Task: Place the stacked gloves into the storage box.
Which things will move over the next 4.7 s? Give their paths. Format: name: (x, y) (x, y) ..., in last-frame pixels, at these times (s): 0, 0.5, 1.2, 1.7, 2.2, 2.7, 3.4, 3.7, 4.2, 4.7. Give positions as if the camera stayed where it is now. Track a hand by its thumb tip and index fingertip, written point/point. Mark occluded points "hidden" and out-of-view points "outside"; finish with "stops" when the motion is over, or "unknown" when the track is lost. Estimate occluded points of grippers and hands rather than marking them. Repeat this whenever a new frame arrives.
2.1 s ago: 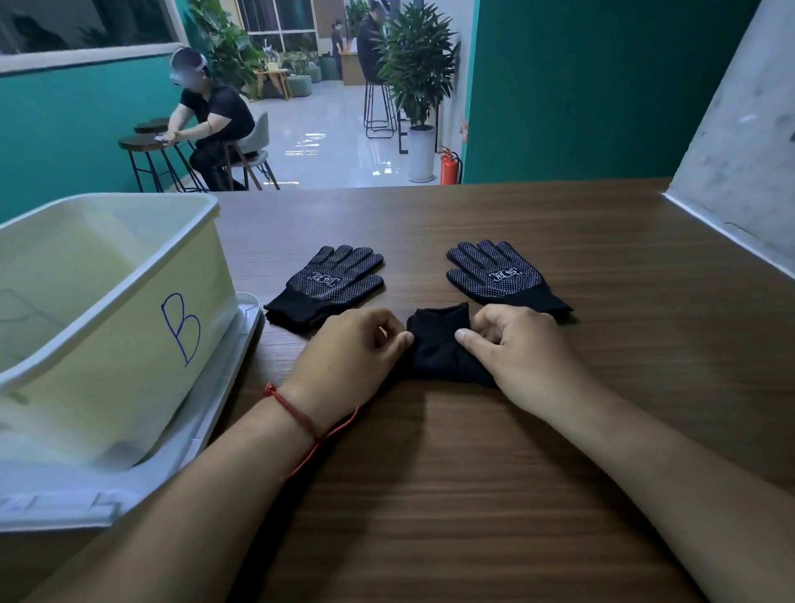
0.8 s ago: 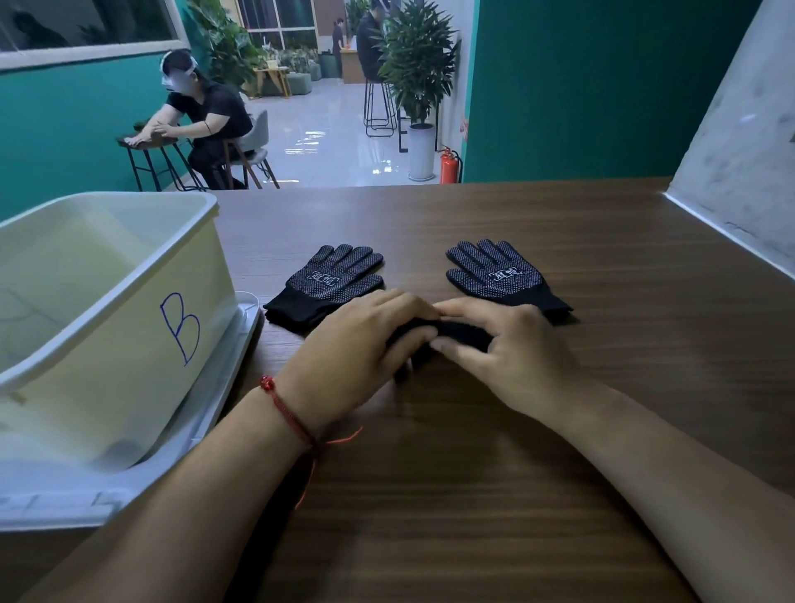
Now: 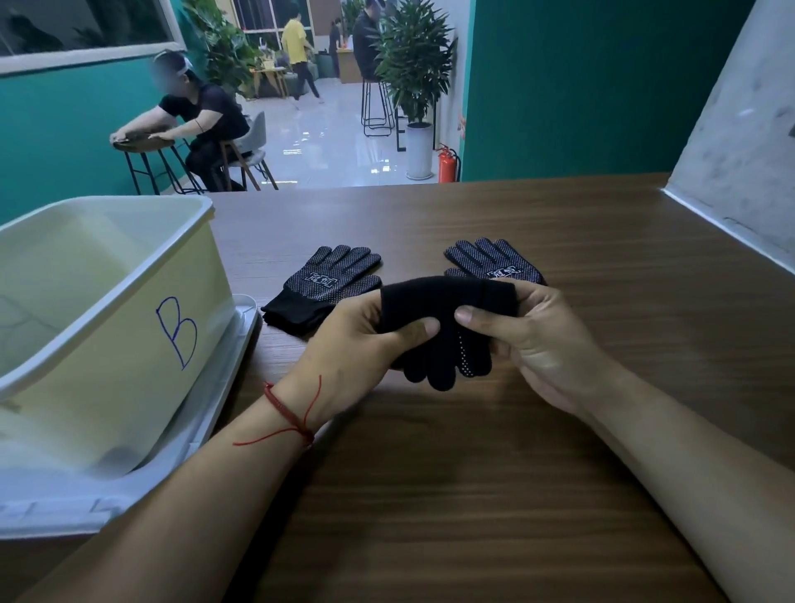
folded pair of black gloves: (447, 326) (439, 316) (439, 311) (438, 307) (377, 239) outside (1, 357) (1, 357) (1, 357) hidden
left hand: (430, 325)/(445, 298) (403, 313)/(426, 289) (419, 319)/(413, 300) (417, 307)/(413, 296) (342, 233)/(344, 222) outside outside (35, 230)/(101, 222) (313, 297)/(328, 291) (320, 312)/(317, 306)
right hand: (464, 316)/(456, 298) (479, 316)/(471, 297) (479, 302)/(491, 298) (466, 310)/(483, 295) (420, 242)/(449, 222) (70, 202)/(64, 146) (28, 264)/(31, 268) (154, 240)/(145, 232) (457, 272)/(441, 266) (507, 300)/(508, 280)

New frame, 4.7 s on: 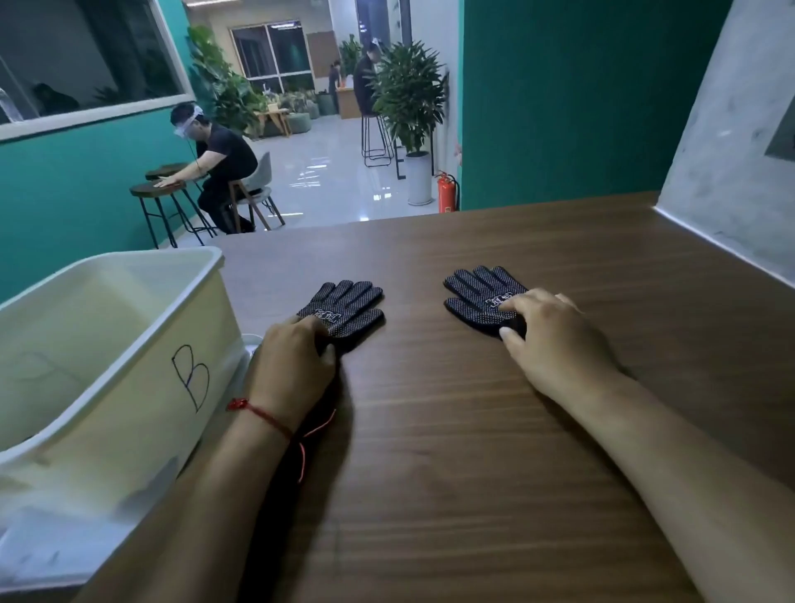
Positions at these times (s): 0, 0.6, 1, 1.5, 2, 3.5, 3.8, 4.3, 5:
black dotted work glove: (333, 318) (328, 326) (334, 332) (406, 385) (428, 408) (419, 411) (415, 407) (420, 417) (418, 431)
black dotted work glove: (497, 305) (492, 308) (492, 309) (489, 320) (483, 319) (400, 354) (398, 346) (390, 371) (397, 397)
left hand: (326, 349)/(323, 344) (317, 334)/(311, 350) (314, 327)/(315, 330) (426, 364)/(405, 389) (423, 391)/(421, 376) (392, 384)/(386, 349) (414, 402)/(379, 326) (404, 395)/(381, 330) (393, 397)/(381, 353)
right hand: (504, 328)/(505, 309) (512, 328)/(510, 333) (516, 322)/(515, 324) (500, 309)/(499, 306) (500, 335)/(502, 331) (434, 387)/(427, 345) (447, 354)/(432, 347) (434, 399)/(420, 396) (447, 430)/(437, 430)

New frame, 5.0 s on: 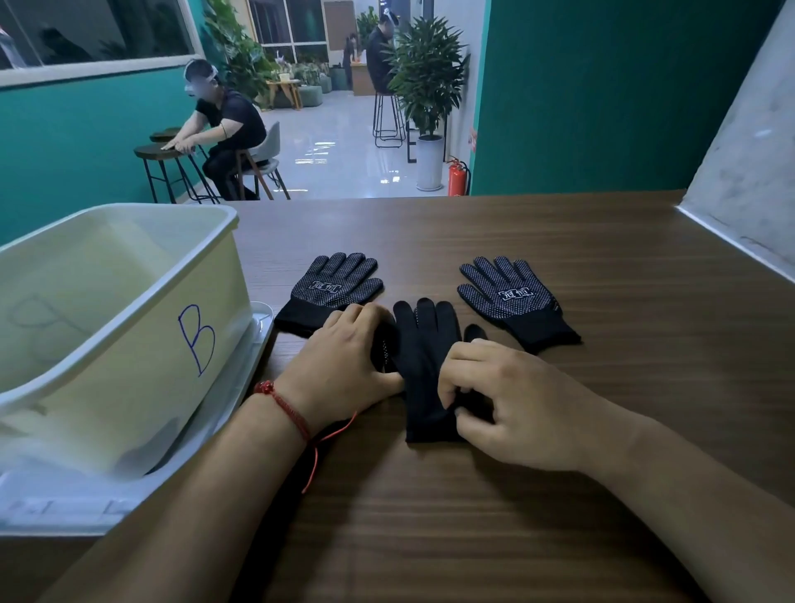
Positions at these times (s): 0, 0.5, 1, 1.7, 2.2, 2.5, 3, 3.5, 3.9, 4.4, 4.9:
black dotted work glove: (432, 410) (431, 410) (430, 401) (429, 393) (433, 372) (443, 355) (440, 348) (436, 348) (438, 350) (442, 348) (442, 342)
black dotted work glove: (429, 369) (427, 368) (428, 366) (426, 367) (431, 358) (443, 349) (440, 344) (436, 345) (438, 346) (442, 344) (442, 338)
left hand: (405, 375)/(393, 330) (410, 376)/(394, 340) (377, 370)/(397, 366) (384, 384)/(388, 381) (410, 404)/(424, 379) (425, 359)/(403, 368) (415, 349)/(393, 363) (416, 337)/(396, 338) (408, 336)/(421, 321) (437, 370)/(441, 353) (431, 327)/(430, 320)
right hand: (461, 411)/(452, 411) (465, 413)/(456, 412) (466, 398)/(451, 394) (446, 428)/(448, 420) (453, 391)/(457, 384) (441, 378)/(447, 327) (457, 346)/(461, 318) (457, 331)/(476, 327) (462, 334)/(443, 324) (467, 335)/(446, 314) (453, 344)/(454, 331)

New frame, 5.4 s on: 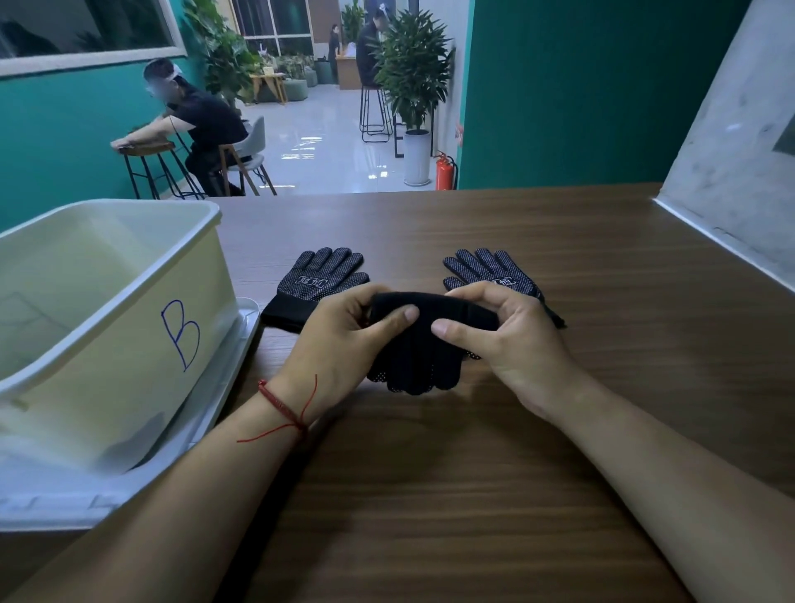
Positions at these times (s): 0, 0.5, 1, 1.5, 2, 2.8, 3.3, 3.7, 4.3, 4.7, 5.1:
black dotted work glove: (425, 343) (436, 340) (434, 342) (422, 333) (425, 334) (419, 302) (239, 238) outside (76, 322) stops
black dotted work glove: (425, 337) (436, 334) (434, 335) (422, 328) (425, 330) (419, 298) (238, 234) outside (76, 322) stops
left hand: (411, 312)/(412, 314) (419, 334)/(423, 312) (419, 333)/(425, 311) (384, 332)/(391, 325) (408, 317)/(399, 290) (392, 296)/(387, 283) (154, 224)/(156, 195) outside outside (154, 176)/(173, 163) (334, 264)/(328, 268)
right hand: (441, 327)/(445, 306) (448, 316)/(454, 303) (447, 331)/(444, 313) (452, 336)/(449, 320) (449, 336)/(446, 297) (455, 301)/(465, 278) (282, 238)/(288, 200) (37, 190)/(25, 161) (74, 180)/(95, 141) (218, 166)/(235, 126) (410, 239)/(408, 217)

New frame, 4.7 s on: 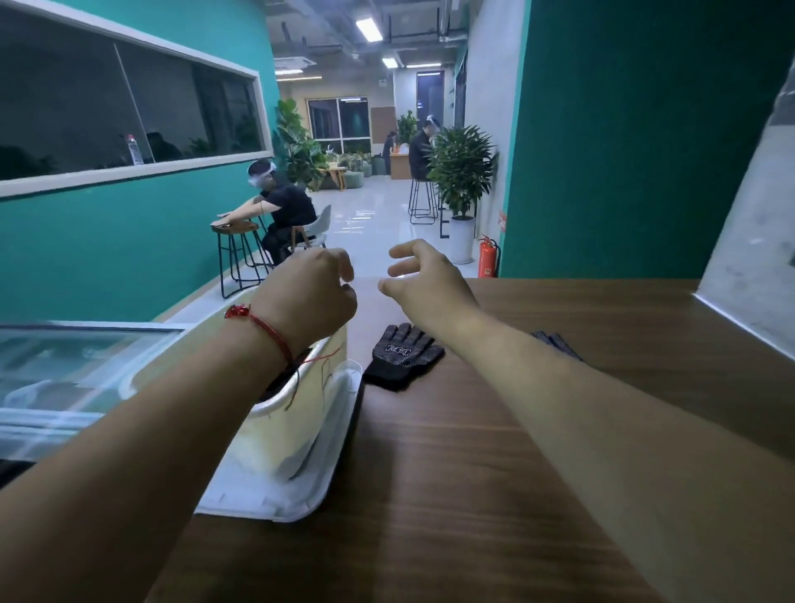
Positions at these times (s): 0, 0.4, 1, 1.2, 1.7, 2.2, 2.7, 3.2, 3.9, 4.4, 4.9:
black dotted work glove: (401, 354) (401, 354) (401, 354) (408, 353) (482, 403) (493, 409) (492, 412) (495, 418) (490, 427) stops
black dotted work glove: (558, 344) (558, 344) (558, 344) (558, 360) (553, 362) (554, 361) (497, 307) (499, 371) (501, 382) (502, 385) (501, 391)
left hand: (345, 282)/(351, 273) (435, 340)/(428, 342) (403, 374)/(399, 379) (401, 369)/(398, 377) (507, 395)/(495, 407) (489, 407)/(478, 376) (448, 378)/(435, 367) (479, 402)/(467, 390) (496, 416)/(466, 375) (500, 419)/(468, 375) (493, 417)/(466, 375)
right hand: (383, 277)/(391, 252) (495, 326)/(493, 310) (560, 382)/(554, 373) (565, 381)/(556, 375) (567, 360)/(563, 358) (568, 337)/(562, 329) (519, 288)/(510, 270) (511, 400)/(504, 361) (497, 415)/(488, 404) (507, 416)/(494, 409) (506, 426)/(499, 422)

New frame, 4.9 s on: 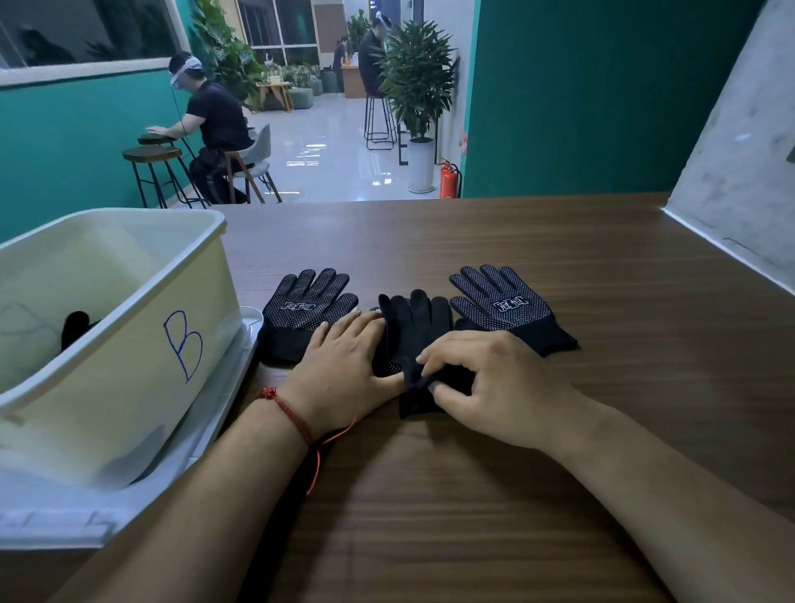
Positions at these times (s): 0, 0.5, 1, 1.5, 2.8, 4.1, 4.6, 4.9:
black dotted work glove: (420, 383) (419, 379) (417, 377) (418, 379) (423, 375) (427, 342) (431, 343) (431, 347)
left hand: (420, 372)/(393, 317) (395, 379)/(406, 369) (385, 374)/(395, 373) (402, 342)/(395, 324) (386, 367)/(418, 364) (401, 341)/(416, 314) (421, 367)/(422, 351) (424, 345)/(423, 337)
right hand: (434, 383)/(426, 377) (434, 392)/(425, 378) (434, 402)/(424, 389) (437, 412)/(424, 399) (440, 395)/(444, 393) (447, 337)/(443, 324) (451, 334)/(429, 324) (426, 360)/(423, 339)

